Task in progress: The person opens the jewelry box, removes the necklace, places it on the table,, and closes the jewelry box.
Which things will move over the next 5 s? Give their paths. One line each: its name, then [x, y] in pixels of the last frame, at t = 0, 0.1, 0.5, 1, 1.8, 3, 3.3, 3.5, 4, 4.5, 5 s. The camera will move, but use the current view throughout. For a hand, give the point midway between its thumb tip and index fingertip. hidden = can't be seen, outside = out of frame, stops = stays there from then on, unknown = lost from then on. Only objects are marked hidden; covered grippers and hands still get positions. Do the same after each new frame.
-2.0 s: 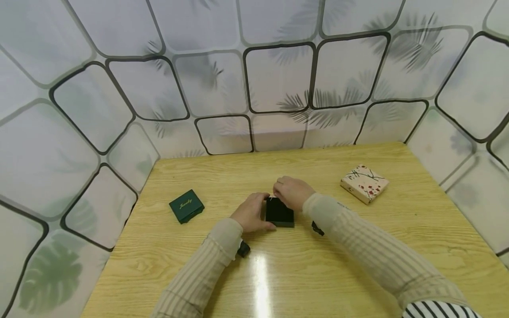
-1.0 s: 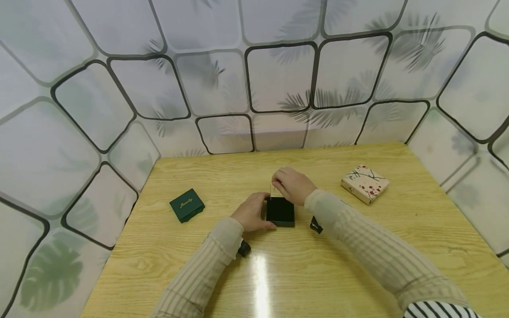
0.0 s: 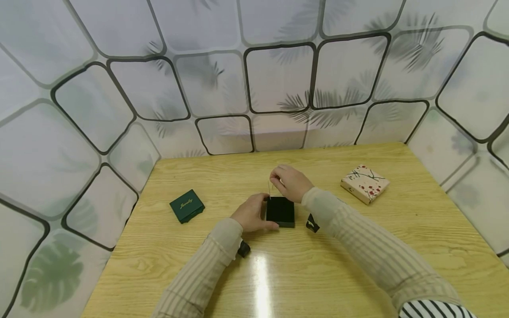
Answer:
thin chain necklace: [270, 189] [270, 189] [271, 195] hidden hidden [281, 194] [284, 193] [287, 193] [292, 193] [294, 192] [298, 192]
right hand: [271, 180] [271, 181] [272, 192] [271, 199] [270, 196] [278, 187] [282, 186] [287, 185] [293, 183] [295, 183] [300, 180]

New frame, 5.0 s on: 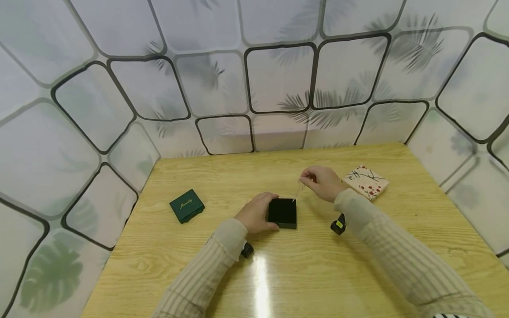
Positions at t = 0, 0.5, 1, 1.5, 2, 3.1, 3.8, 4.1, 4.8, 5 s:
thin chain necklace: [298, 192] [301, 188] [303, 186] [304, 184] [306, 180] [312, 176] [307, 178] [306, 176] [289, 174] [278, 173]
right hand: [300, 180] [304, 176] [306, 174] [308, 171] [310, 164] [310, 160] [306, 154] [303, 150] [282, 148] [273, 147]

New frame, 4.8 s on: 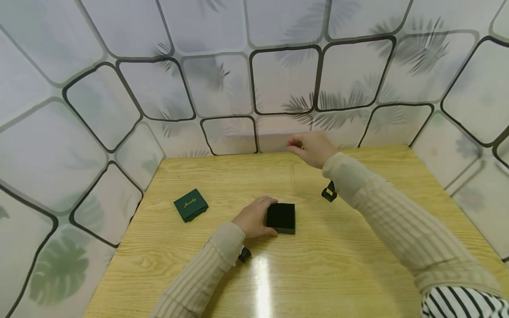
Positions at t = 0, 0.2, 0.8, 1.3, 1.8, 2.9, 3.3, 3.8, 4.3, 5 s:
thin chain necklace: [293, 175] [282, 173] [265, 176] [244, 180] [239, 190] [240, 194] [244, 189] [249, 187] stops
right hand: [286, 149] [277, 147] [254, 152] [237, 157] [229, 170] [235, 179] [242, 169] [247, 165] [252, 166] [255, 170]

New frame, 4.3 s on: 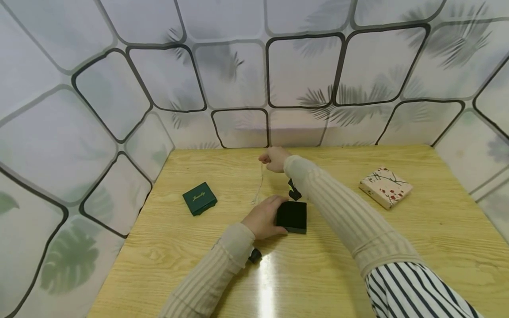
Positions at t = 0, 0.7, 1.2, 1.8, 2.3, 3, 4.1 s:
right hand: [263, 162] [267, 166] [272, 159] [300, 163] [313, 182] [307, 206] [301, 212]

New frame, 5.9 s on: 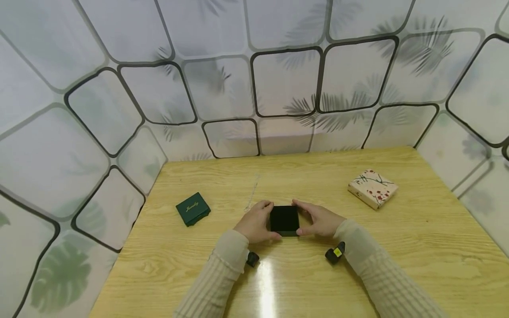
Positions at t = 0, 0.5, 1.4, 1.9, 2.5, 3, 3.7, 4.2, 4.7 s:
green jewelry box lid with gold lettering: [193, 209] [193, 209] [193, 209] [199, 206] [199, 206] [213, 201] [257, 201] [277, 209] [284, 214]
left hand: [277, 218] [267, 212] [204, 204] [196, 209] [195, 209] [210, 201] [255, 201] [275, 209] [283, 214]

